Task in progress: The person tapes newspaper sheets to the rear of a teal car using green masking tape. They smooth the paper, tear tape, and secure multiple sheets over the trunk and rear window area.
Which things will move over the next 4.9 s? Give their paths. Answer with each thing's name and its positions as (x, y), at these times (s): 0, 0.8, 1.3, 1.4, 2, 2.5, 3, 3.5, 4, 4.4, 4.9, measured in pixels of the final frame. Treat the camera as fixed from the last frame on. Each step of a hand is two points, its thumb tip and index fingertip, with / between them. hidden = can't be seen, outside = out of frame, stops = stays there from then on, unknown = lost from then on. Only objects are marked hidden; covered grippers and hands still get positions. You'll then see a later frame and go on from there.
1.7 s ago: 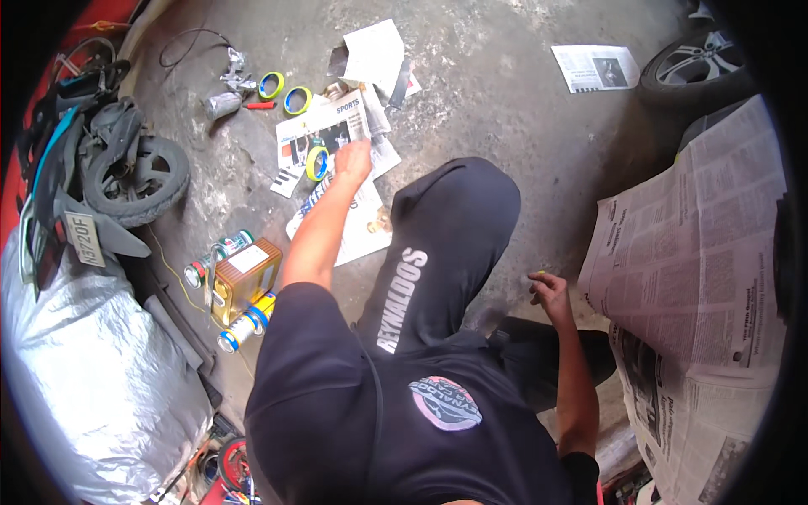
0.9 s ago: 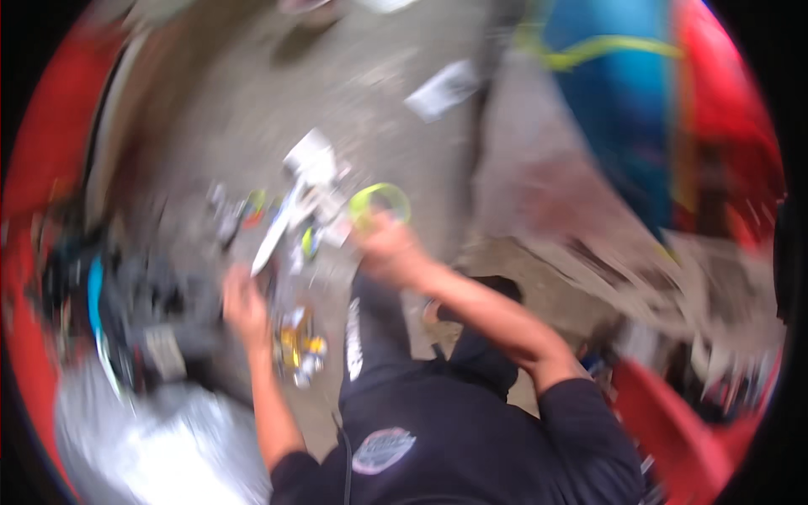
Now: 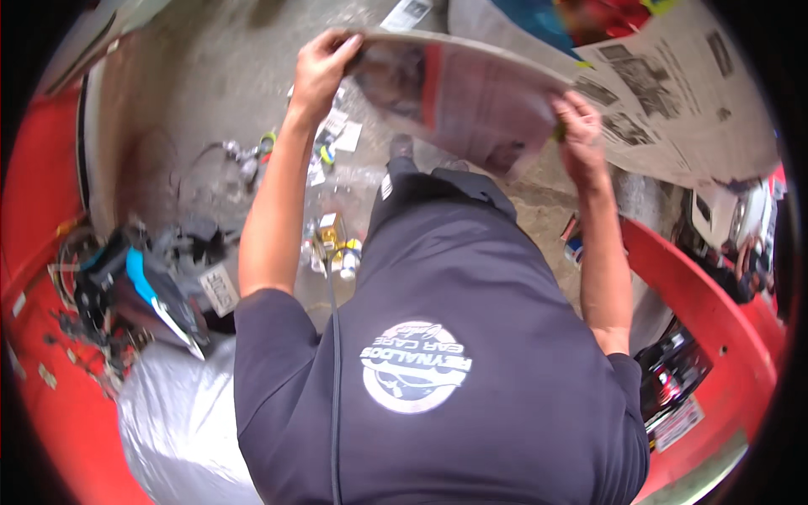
yellow-green masking tape roll: (559, 130) (517, 167) (556, 175) (559, 172) (597, 200) (661, 221) (595, 194) (625, 254) (644, 237) (598, 215) (584, 193)
newspaper sheet headed NEWS SPORTS: (457, 98) (449, 165) (516, 193) (516, 188) (549, 200) (508, 152) (515, 241) (533, 188) (550, 191) (575, 155) (558, 150)
left hand: (358, 40)/(362, 36) (502, 202)/(477, 160) (519, 206)/(523, 185) (521, 208)/(524, 185) (530, 198)/(532, 195) (322, 109)/(314, 102) (520, 183)/(522, 180) (488, 79)/(473, 83) (507, 132)/(508, 130) (530, 147)/(533, 142) (558, 173)/(562, 163)
right hand: (554, 94)/(544, 88) (497, 172)/(490, 160) (528, 200)/(524, 179) (529, 197)/(526, 175) (576, 206)/(573, 194) (635, 230)/(630, 221) (549, 216)/(547, 200) (601, 260)/(599, 244) (630, 229)/(627, 220) (557, 224)/(576, 207) (531, 185)/(572, 161)

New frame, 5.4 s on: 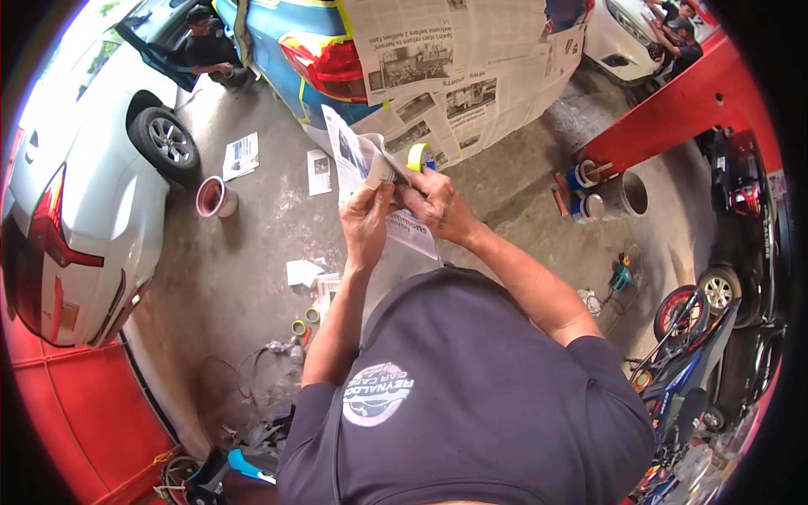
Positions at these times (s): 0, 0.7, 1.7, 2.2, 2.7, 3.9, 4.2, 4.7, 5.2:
yellow-green masking tape roll: (422, 160) (479, 124) (365, 196) (383, 204) (395, 205) (461, 181) (489, 171) (614, 131) (676, 116)
newspaper sheet headed NEWS SPORTS: (379, 177) hidden (340, 234) (353, 231) (360, 230) (439, 219) (473, 203) (575, 124) (567, 99)
newspaper sheet with dark photos: hidden (366, 191) hidden hidden hidden hidden hidden (524, 103) (507, 2)
left hand: (387, 185)/(394, 178) (266, 261)/(274, 262) (351, 224)/(347, 219) (354, 232)/(360, 226) (365, 231)/(372, 227) (444, 209)/(445, 206) (484, 201)/(480, 194) (462, 126)/(461, 119) outside
right hand: (399, 195)/(392, 163) (465, 129)/(467, 133) (355, 227)/(352, 220) (367, 233)/(365, 223) (376, 236)/(376, 221) (454, 203)/(449, 205) (487, 194)/(478, 193) (609, 97)/(605, 98) (678, 102)/(674, 100)

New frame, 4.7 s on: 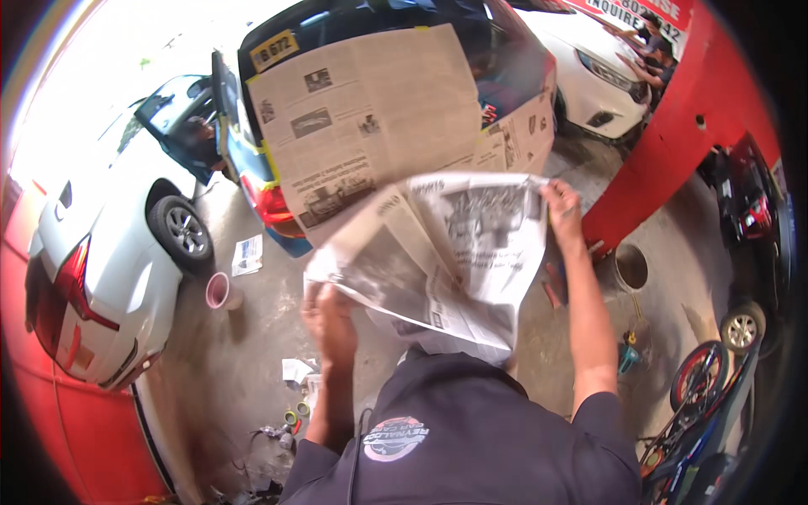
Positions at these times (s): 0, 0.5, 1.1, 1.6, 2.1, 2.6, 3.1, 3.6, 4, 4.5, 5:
yellow-green masking tape roll: (555, 229) (647, 173) (642, 146) (613, 93) (605, 81) (634, 85) hidden hidden hidden (535, 99) (531, 76)
newspaper sheet headed NEWS SPORTS: (480, 246) (524, 194) (539, 166) (533, 135) (515, 144) (553, 166) (529, 139) (506, 115) (501, 105) stops
newspaper sheet with dark photos: (372, 259) (333, 156) (339, 45) (329, 56) (285, 76) (300, 60) (346, 30) stops
left hand: (330, 285)/(332, 277) (256, 45)/(249, 33) outside outside outside (307, 42)/(299, 33) (422, 111)/(427, 78) (433, 75)/(430, 68) (478, 92)/(482, 72) (460, 68)/(458, 51) (474, 75)/(476, 57)
right hand: (545, 188)/(541, 190) (647, 152)/(643, 151) (641, 131)/(640, 132) (605, 96)/(605, 96) (603, 91)/(602, 92) (641, 88)/(640, 79) unknown

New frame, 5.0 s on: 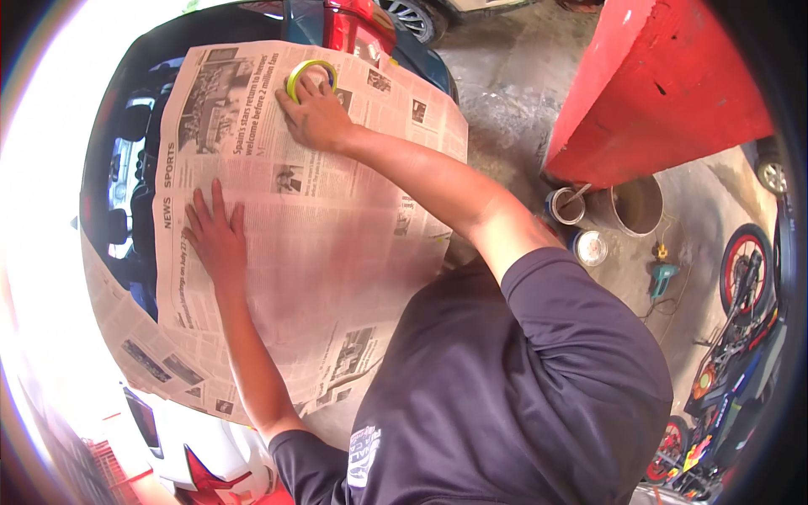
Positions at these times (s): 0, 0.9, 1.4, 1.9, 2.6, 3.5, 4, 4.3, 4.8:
yellow-green masking tape roll: (312, 81) (312, 85) (312, 88) (315, 86) (181, 180) (174, 205) (183, 199) (176, 194) (184, 189)
newspaper sheet headed NEWS SPORTS: (297, 202) (303, 225) (318, 205) (310, 175) (284, 186) (275, 181) stops
left hand: (239, 207)/(217, 184) (232, 183)/(210, 162) (240, 218)/(218, 198) (239, 210)/(219, 191) (181, 204)/(169, 187) (189, 218)/(180, 211) (197, 216)/(187, 211) stops
right hand: (288, 123)/(281, 95) (288, 138)/(286, 106) (294, 129)/(280, 94) (302, 124)/(287, 94) (193, 179)/(176, 181) (178, 181)/(169, 177) (186, 170)/(177, 167) (180, 178)/(167, 182) (173, 160)/(169, 163)

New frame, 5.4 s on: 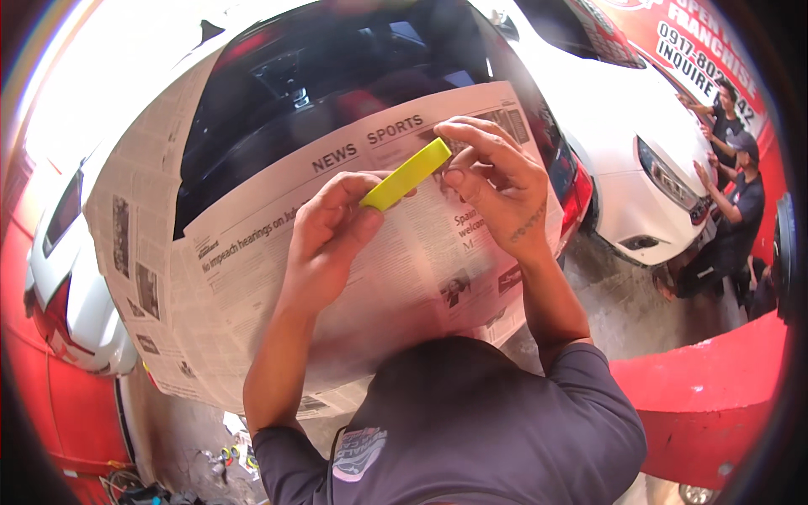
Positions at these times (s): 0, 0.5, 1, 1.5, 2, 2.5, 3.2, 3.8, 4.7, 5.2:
yellow-green masking tape roll: (407, 174) (494, 172) (503, 166) (490, 175) (492, 183) (496, 190) (479, 187) (479, 192) (461, 183) (438, 184)
left hand: (380, 213)/(390, 184) (472, 207)/(473, 155) (483, 198)/(480, 157) (438, 179)/(467, 159) (444, 186)/(468, 174) (466, 195)/(481, 180) (432, 183)/(458, 173) (426, 181)/(452, 174) (471, 227)/(476, 206) (456, 228)/(459, 205)
right hand: (445, 177)/(447, 133) (534, 167)/(530, 143) (527, 173)/(521, 145) (517, 196)/(524, 156) (511, 201)/(520, 159) (508, 207)/(516, 168) (507, 205)/(512, 171) (508, 204)/(510, 177) (503, 206)/(507, 190) (487, 202)/(490, 192)

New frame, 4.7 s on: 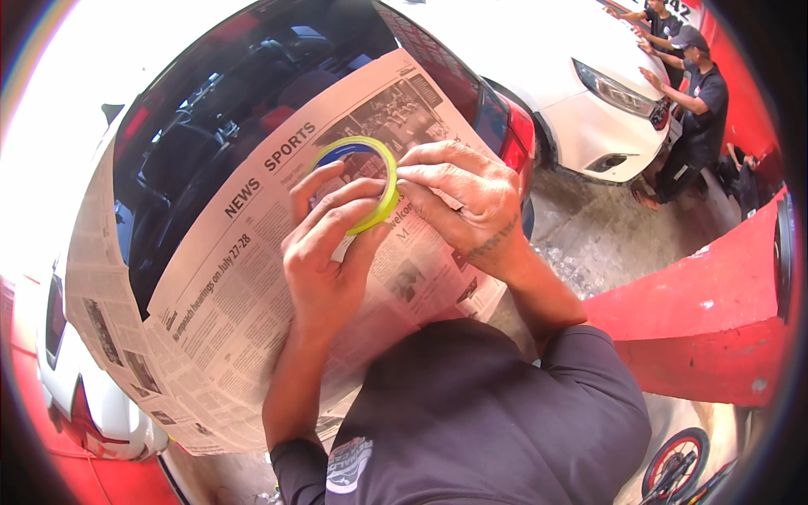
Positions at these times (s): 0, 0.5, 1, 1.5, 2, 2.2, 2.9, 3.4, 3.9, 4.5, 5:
yellow-green masking tape roll: (355, 184) (332, 194) (336, 231) (324, 203) (382, 77) (346, 105) (343, 111) (342, 111) (344, 108) (339, 114) (320, 213)
short strip of yellow-green tape: hidden hidden hidden hidden (212, 325) (183, 314) (172, 302) (154, 302) stops
left hand: (385, 224)/(379, 202) (369, 231)/(360, 208) (325, 270)/(333, 245) (331, 249)/(299, 233) (261, 288)/(244, 283) (218, 298)/(197, 289) (184, 294)/(177, 292) (155, 292)/(159, 301) (155, 294)/(156, 303) (158, 289)/(152, 310) (306, 234)/(282, 197)
right hand: (408, 192)/(406, 172) (389, 194)/(388, 182) (403, 169)/(373, 162) (373, 224)/(345, 213) (385, 110)/(386, 88) (356, 131)/(341, 110) (349, 134)/(339, 111) (349, 136)/(339, 117) (350, 136)/(342, 116) (345, 139)/(337, 119) (346, 196)/(317, 192)

